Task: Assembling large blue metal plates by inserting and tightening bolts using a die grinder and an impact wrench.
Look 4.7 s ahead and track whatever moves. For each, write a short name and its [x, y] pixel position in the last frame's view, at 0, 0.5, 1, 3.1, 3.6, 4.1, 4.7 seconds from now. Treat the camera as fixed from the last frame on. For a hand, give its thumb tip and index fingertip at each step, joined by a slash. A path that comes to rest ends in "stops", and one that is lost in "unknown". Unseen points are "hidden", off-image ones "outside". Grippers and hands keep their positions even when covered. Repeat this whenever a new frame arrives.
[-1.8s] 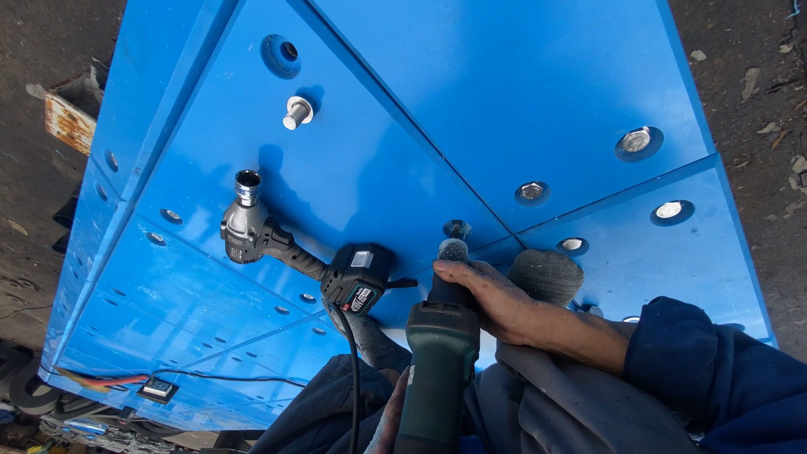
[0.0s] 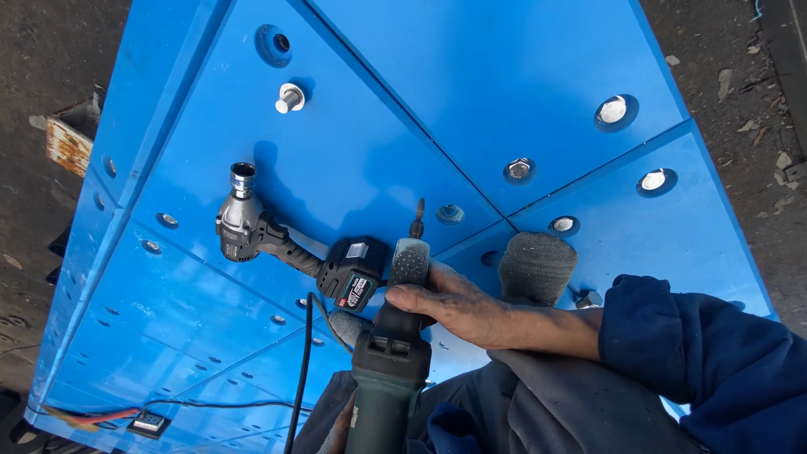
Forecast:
green corded die grinder: [392, 356] [427, 324] [426, 336] [413, 348] [401, 344] [402, 378] [435, 425]
right hand: [405, 295]/[398, 291] [431, 264]/[425, 280] [426, 292]/[415, 280] [411, 291]/[404, 303] [400, 289]/[393, 293] [411, 317]/[414, 306] [599, 446]/[574, 369]

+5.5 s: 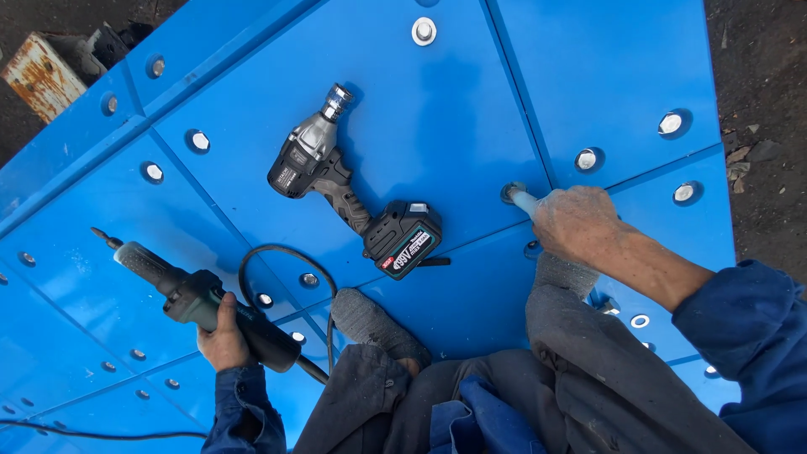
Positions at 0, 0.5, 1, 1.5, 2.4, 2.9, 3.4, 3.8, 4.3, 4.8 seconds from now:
green corded die grinder: [198, 298] [199, 291] [213, 283] [203, 280] [186, 275] stops
steel bolt with washer: [424, 32] [424, 32] [424, 32] [536, 134] [522, 181] [522, 172] [527, 162] [527, 159] stops
left hand: [229, 296]/[218, 293] [226, 287]/[214, 291] [239, 285]/[229, 292] [228, 279]/[197, 297] [369, 289]/[344, 271] [378, 281]/[352, 261] [376, 276]/[351, 257] stops
right hand: [551, 225]/[558, 223] [560, 227]/[573, 233] [472, 85]/[475, 39] [519, 140]/[516, 122] [526, 193]/[532, 175] [534, 185]/[523, 168] [526, 181]/[534, 159] [515, 181]/[541, 163] [512, 173]/[536, 161] [518, 174]/[538, 157]

